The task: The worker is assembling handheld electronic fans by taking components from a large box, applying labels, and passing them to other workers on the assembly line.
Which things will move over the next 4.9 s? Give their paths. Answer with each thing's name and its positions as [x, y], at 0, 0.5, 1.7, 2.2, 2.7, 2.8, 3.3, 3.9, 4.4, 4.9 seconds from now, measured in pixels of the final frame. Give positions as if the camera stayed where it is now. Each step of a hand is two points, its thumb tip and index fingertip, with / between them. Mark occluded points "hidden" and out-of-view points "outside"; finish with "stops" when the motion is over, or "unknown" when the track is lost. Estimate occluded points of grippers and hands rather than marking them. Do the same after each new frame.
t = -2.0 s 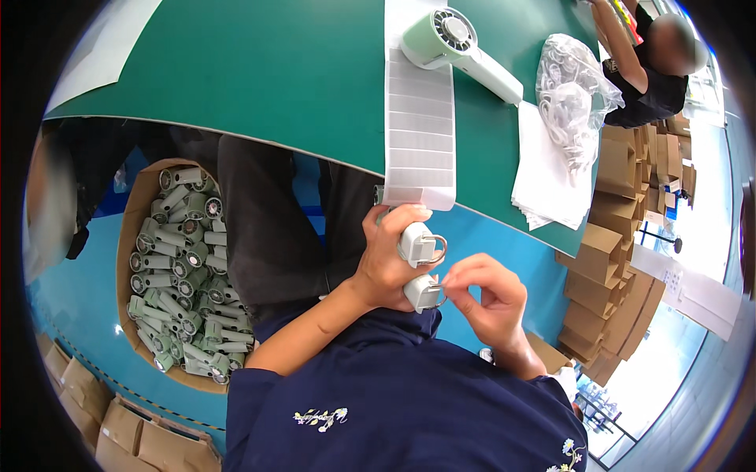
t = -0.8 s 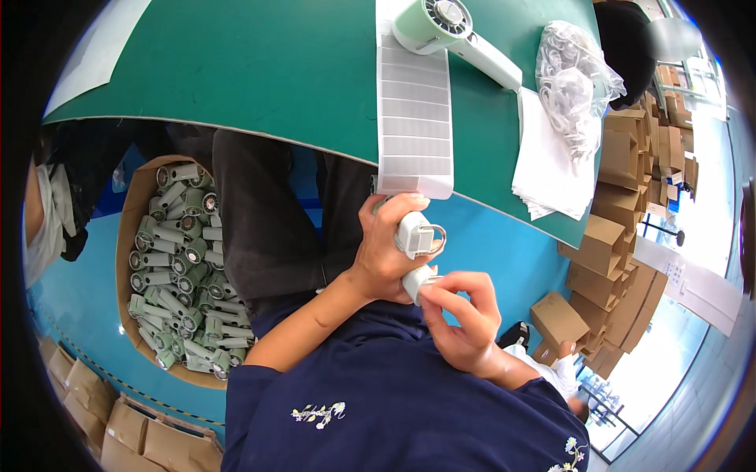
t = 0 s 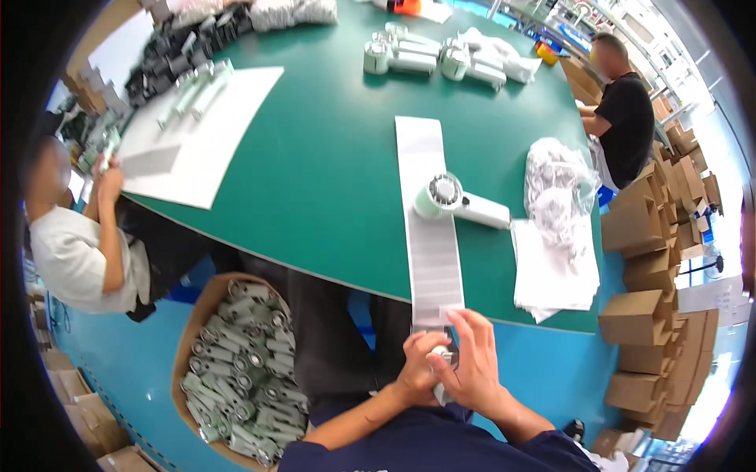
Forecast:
pair of mint green handheld fans: [439, 368] [322, 194] [335, 37] [339, 39] [339, 39] [339, 39] hidden hidden hidden hidden
pair of mint green handheld fans: hidden hidden hidden hidden [263, 446] [263, 446] [266, 442] [249, 440] [229, 451] [250, 454]
left hand: [453, 386]/[455, 364] [349, 234]/[358, 198] [348, 54]/[352, 40] [260, 123]/[262, 108] [287, 401]/[284, 399] [297, 409]/[292, 408] [281, 437]/[273, 443] [257, 439]/[247, 442] [235, 445]/[230, 437] [260, 457]/[258, 447]
right hand: [424, 360]/[455, 313] [481, 283]/[484, 271] [486, 282]/[485, 281] [486, 272]/[484, 273] [518, 259]/[516, 253] [525, 253]/[523, 247] [534, 237]/[534, 230] [531, 241]/[531, 236] [529, 238]/[529, 233] [534, 242]/[532, 233]

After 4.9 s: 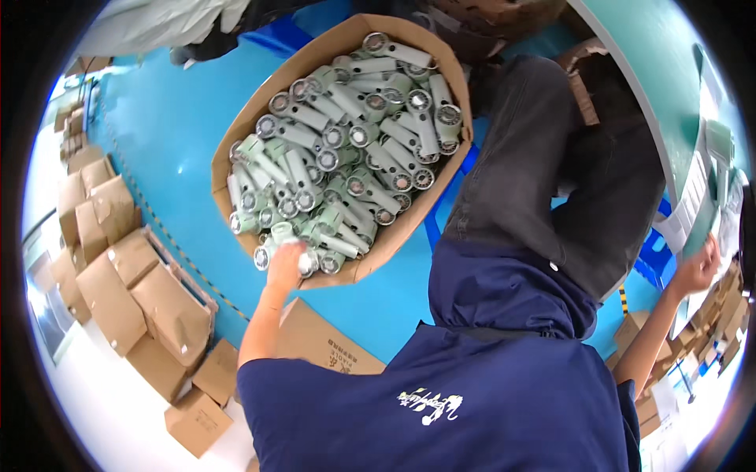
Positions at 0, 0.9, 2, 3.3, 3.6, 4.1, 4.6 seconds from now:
pair of mint green handheld fans: [285, 253] [605, 267] [611, 278] [602, 257] [603, 253] [601, 256] [598, 267]
small silver label: hidden hidden hidden hidden hidden [655, 243] [655, 269]
left hand: [298, 261]/[303, 248] [620, 294]/[634, 271] [597, 311]/[623, 289] [612, 292]/[633, 269] [611, 288]/[632, 264] [607, 288]/[629, 266] [611, 299]/[626, 272]
right hand: [712, 244]/[711, 235] [622, 301]/[653, 266] [635, 270]/[668, 273] [653, 230]/[664, 224] [649, 231]/[660, 226] [648, 249]/[661, 248] [654, 281]/[660, 274]

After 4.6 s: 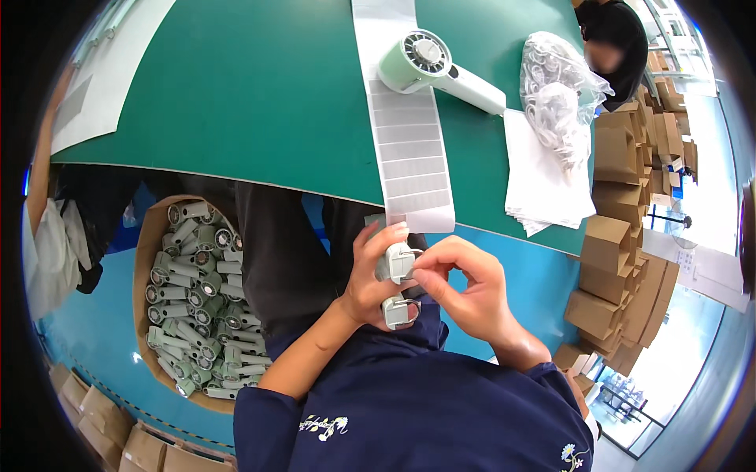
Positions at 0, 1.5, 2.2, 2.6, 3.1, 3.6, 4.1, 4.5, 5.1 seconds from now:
pair of mint green handheld fans: [397, 283] [406, 276] [404, 277] [407, 276] [407, 271] stops
small silver label: [411, 269] [405, 255] [403, 255] hidden hidden hidden hidden hidden hidden
small silver label: hidden hidden hidden [457, 226] [411, 311] [408, 306] [404, 303] [402, 299] [410, 301]
left hand: [419, 306]/[414, 275] [425, 297]/[419, 268] [426, 298]/[422, 263] [425, 300]/[421, 271] [432, 301]/[424, 266] [431, 298]/[422, 265] stops
right hand: [420, 279]/[420, 269] [411, 266]/[409, 255] [408, 261]/[413, 251] [454, 239]/[457, 226] [416, 318]/[414, 316] [416, 311]/[410, 304] [412, 308]/[405, 302] [410, 303]/[403, 297] [406, 304]/[427, 247]

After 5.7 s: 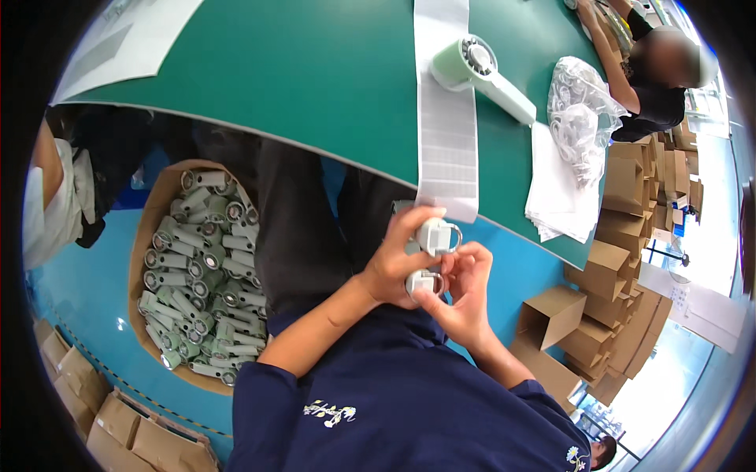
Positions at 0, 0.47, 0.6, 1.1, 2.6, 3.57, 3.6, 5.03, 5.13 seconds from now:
pair of mint green handheld fans: [428, 256] [313, 245] [279, 76] outside outside stops
pair of mint green handheld fans: hidden hidden hidden hidden [258, 298] [251, 319] [247, 319] [418, 244] [416, 242]
left hand: [440, 283]/[445, 261] [339, 285]/[347, 232] [304, 127]/[332, 59] outside [267, 302]/[262, 305] [260, 320]/[251, 334] [257, 320]/[249, 332] [425, 258]/[435, 256] [442, 279]/[434, 254]
right hand: [415, 293]/[456, 253] [490, 214]/[498, 202] [469, 209]/[475, 201] [464, 224]/[466, 216] [516, 164]/[516, 152] [499, 179]/[499, 174] [500, 180]/[500, 174] [432, 247]/[418, 233] [430, 244]/[418, 229]

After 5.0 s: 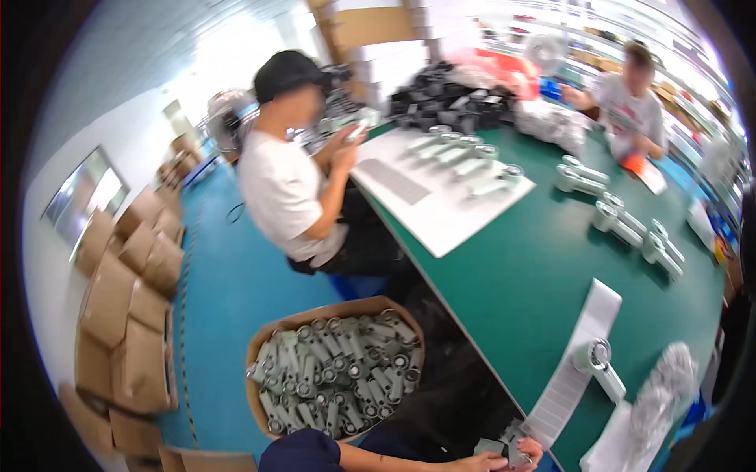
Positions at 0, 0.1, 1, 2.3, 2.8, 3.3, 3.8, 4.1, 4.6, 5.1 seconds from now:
pair of mint green handheld fans: [503, 450] [503, 447] [488, 452] [488, 459] [475, 449] [486, 436] [493, 440] [492, 433] [493, 434] [492, 440]
small silver label: hidden hidden hidden hidden hidden hidden hidden hidden [533, 427] [522, 456]
left hand: [502, 458]/[508, 464] outside/[508, 462] outside/[482, 465] outside/[498, 463] [478, 467]/[492, 457] [486, 455]/[501, 439] [492, 458]/[508, 445] [493, 455]/[507, 439] [494, 455]/[508, 438] [493, 462]/[508, 445]
right hand: [510, 456]/[508, 445] [511, 452]/[510, 441] [516, 448]/[503, 437] [517, 442]/[520, 426] [523, 435]/[535, 422] [527, 433]/[527, 426] [537, 432]/[540, 424] [526, 435]/[531, 428] [530, 434]/[532, 429] [518, 459]/[525, 456]

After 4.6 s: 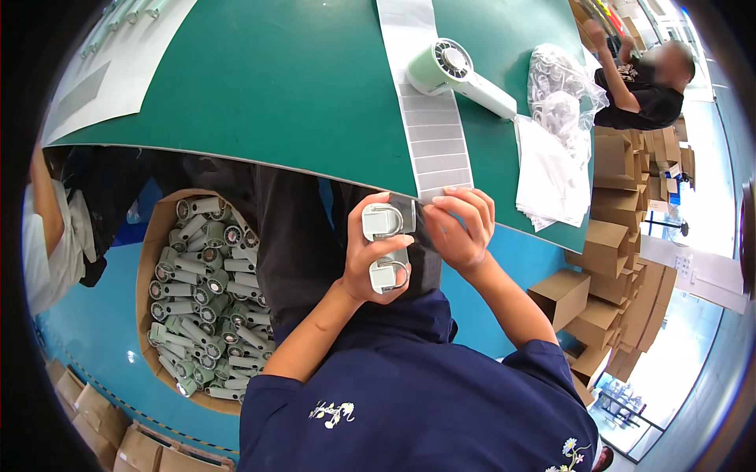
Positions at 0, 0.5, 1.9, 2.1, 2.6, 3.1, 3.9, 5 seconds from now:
pair of mint green handheld fans: [386, 244] [392, 251] [424, 260] stops
small silver label: [428, 202] [447, 247] [427, 237] [427, 236] [427, 230] hidden hidden hidden
left hand: [411, 264]/[410, 239] [418, 273]/[418, 245] [435, 280]/[435, 258] [436, 281]/[435, 259] [434, 282]/[439, 258] [433, 279]/[437, 255] [437, 280]/[437, 255] [440, 275]/[440, 255]
right hand: [430, 211]/[430, 206] [443, 252]/[452, 248] [433, 244]/[435, 233] [434, 242]/[435, 232] [437, 232]/[439, 222] [449, 233]/[453, 223] [434, 294]/[434, 285] [425, 292]/[423, 286]

